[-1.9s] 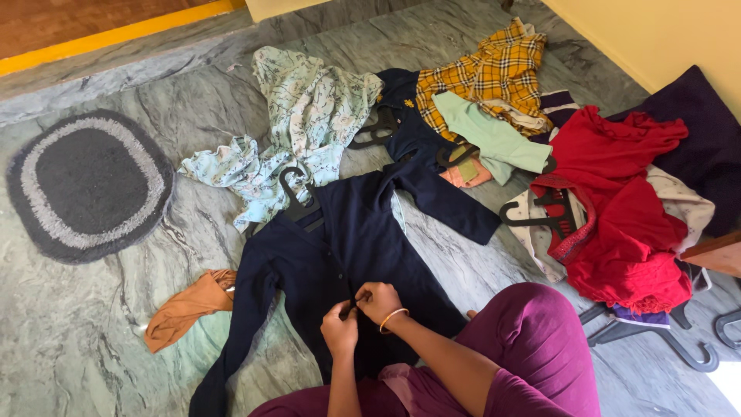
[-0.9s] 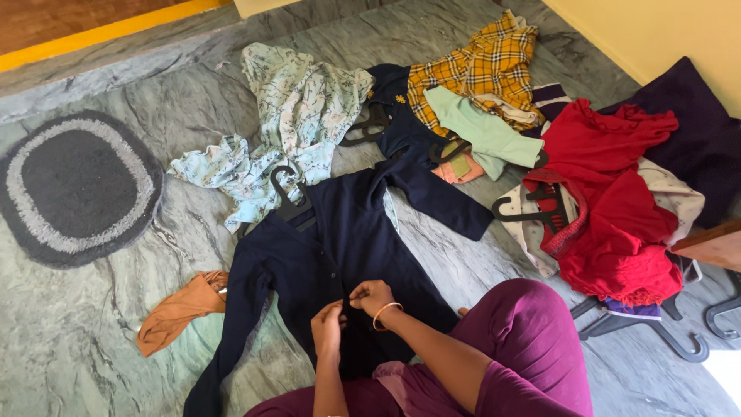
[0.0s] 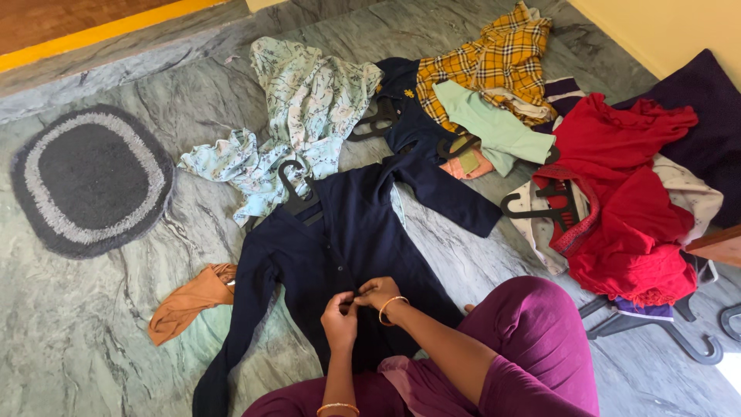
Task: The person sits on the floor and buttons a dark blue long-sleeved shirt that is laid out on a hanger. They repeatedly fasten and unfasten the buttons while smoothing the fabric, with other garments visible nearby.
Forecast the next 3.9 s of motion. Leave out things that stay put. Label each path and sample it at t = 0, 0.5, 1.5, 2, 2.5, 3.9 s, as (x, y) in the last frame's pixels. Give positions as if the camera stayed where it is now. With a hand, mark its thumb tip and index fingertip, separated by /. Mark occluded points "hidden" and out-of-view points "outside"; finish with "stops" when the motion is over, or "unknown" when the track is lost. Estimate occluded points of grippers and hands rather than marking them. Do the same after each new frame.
right hand: (357, 299)/(359, 291) (359, 291)/(361, 285) (357, 294)/(356, 287) (361, 292)/(366, 277) stops

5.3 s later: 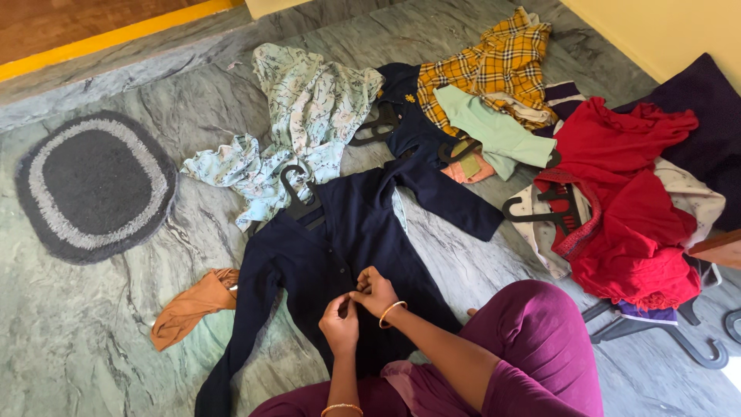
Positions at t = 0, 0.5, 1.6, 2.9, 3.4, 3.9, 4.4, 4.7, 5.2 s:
left hand: (351, 297)/(348, 293) (356, 299)/(350, 294) (354, 299)/(353, 294) (373, 332)/(364, 315) (376, 336)/(367, 316) (377, 336)/(370, 315) (376, 338)/(370, 318) (372, 331)/(375, 321) (382, 332)/(372, 322)
right hand: (353, 294)/(363, 282) (360, 290)/(368, 278) (360, 294)/(364, 285) (397, 317)/(388, 313) (392, 325)/(386, 323) (389, 329)/(388, 320) (388, 324)/(385, 321) stops

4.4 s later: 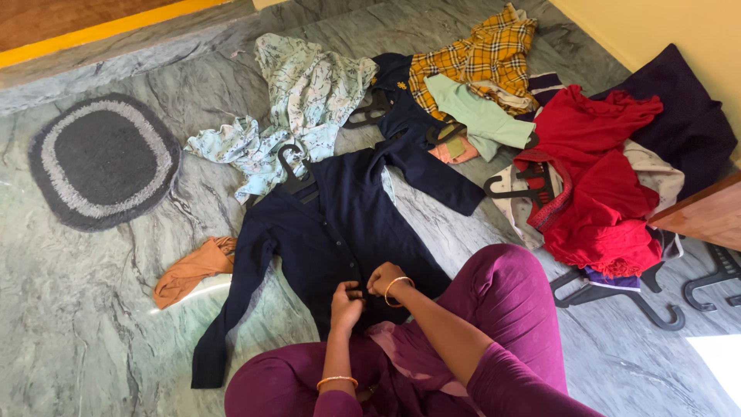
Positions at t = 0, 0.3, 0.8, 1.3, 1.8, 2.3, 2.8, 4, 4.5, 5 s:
left hand: (360, 302)/(356, 284) (357, 294)/(360, 286) (366, 296)/(357, 287) (368, 295)/(358, 289) (366, 297)/(357, 289) (367, 298)/(360, 289) (364, 293)/(359, 285) (337, 279)/(333, 276) (351, 281)/(335, 266) (335, 282)/(334, 271)
right hand: (372, 290)/(370, 287) (372, 290)/(369, 286) (372, 288)/(368, 287) (364, 292)/(373, 279) (367, 290)/(372, 281) (371, 287)/(373, 274) (369, 284)/(371, 271) (356, 285)/(360, 273) (361, 282)/(360, 266) (361, 275)/(359, 268)

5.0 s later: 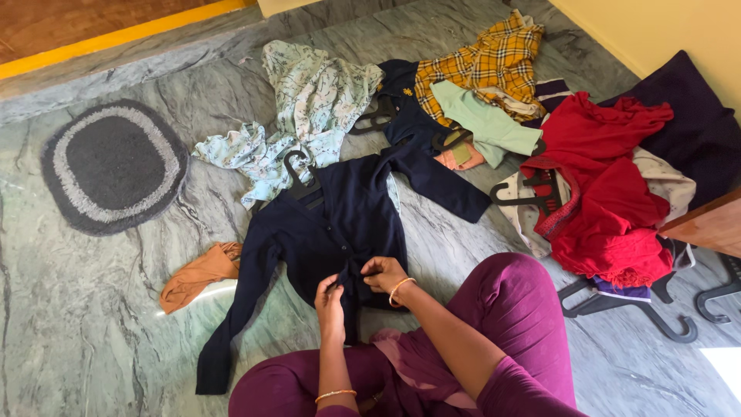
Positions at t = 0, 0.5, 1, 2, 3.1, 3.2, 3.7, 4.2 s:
dark blue long-sleeved shirt on a black hanger: (344, 236) (343, 236) (344, 239) (347, 262) stops
left hand: (340, 287)/(339, 276) (349, 287)/(345, 275) (372, 303)/(369, 311) (361, 285)/(352, 279) (346, 277)/(350, 278) (346, 276)/(351, 279) (346, 278)/(349, 278) (353, 276)/(352, 283)
right hand: (366, 280)/(364, 273) (363, 284)/(355, 270) (397, 317)/(399, 303) (391, 320)/(391, 314) (354, 280)/(354, 268) (355, 279)/(355, 271) (355, 276)/(354, 269) (357, 270)/(358, 262)

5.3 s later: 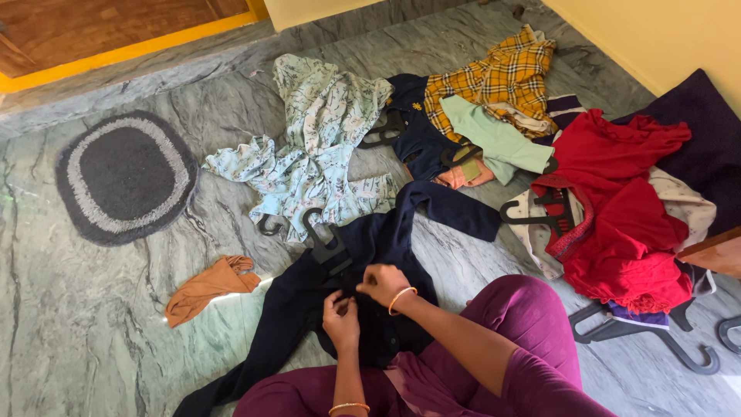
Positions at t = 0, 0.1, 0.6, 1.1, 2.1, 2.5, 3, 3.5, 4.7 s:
left hand: (352, 298)/(341, 293) (352, 298)/(338, 292) (354, 298)/(338, 295) (357, 298)/(344, 294) (356, 297)/(347, 299) (356, 296)/(345, 297) (376, 297)/(368, 304) (357, 298)/(353, 297) (354, 299)/(351, 299)
right hand: (361, 290)/(370, 284) (361, 300)/(367, 290) (365, 299)/(367, 290) (366, 297)/(363, 285) (361, 296)/(366, 284) (366, 287)/(368, 281) (368, 266)/(371, 262) (364, 268)/(371, 264) (365, 298)/(362, 296)

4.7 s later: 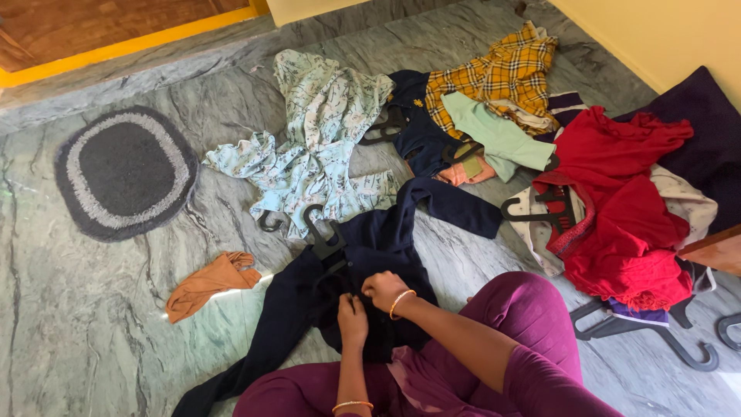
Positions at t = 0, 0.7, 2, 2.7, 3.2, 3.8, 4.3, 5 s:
dark blue long-sleeved shirt on a black hanger: (353, 275) (352, 276) (354, 273) (358, 266) (363, 268) (376, 287) (368, 296) (383, 336)
left hand: (355, 294)/(352, 294) (342, 295)/(348, 296) (359, 298)/(356, 300) (359, 294)/(360, 289) (355, 298)/(358, 297) (322, 318)/(303, 330) (426, 355)/(421, 355) (423, 392)/(420, 386)
right hand: (366, 293)/(364, 292) (364, 271)/(363, 266) (368, 298)/(367, 293) (367, 291)/(368, 283) (362, 297)/(361, 290) (462, 214)/(464, 217) (408, 265)/(414, 257) outside

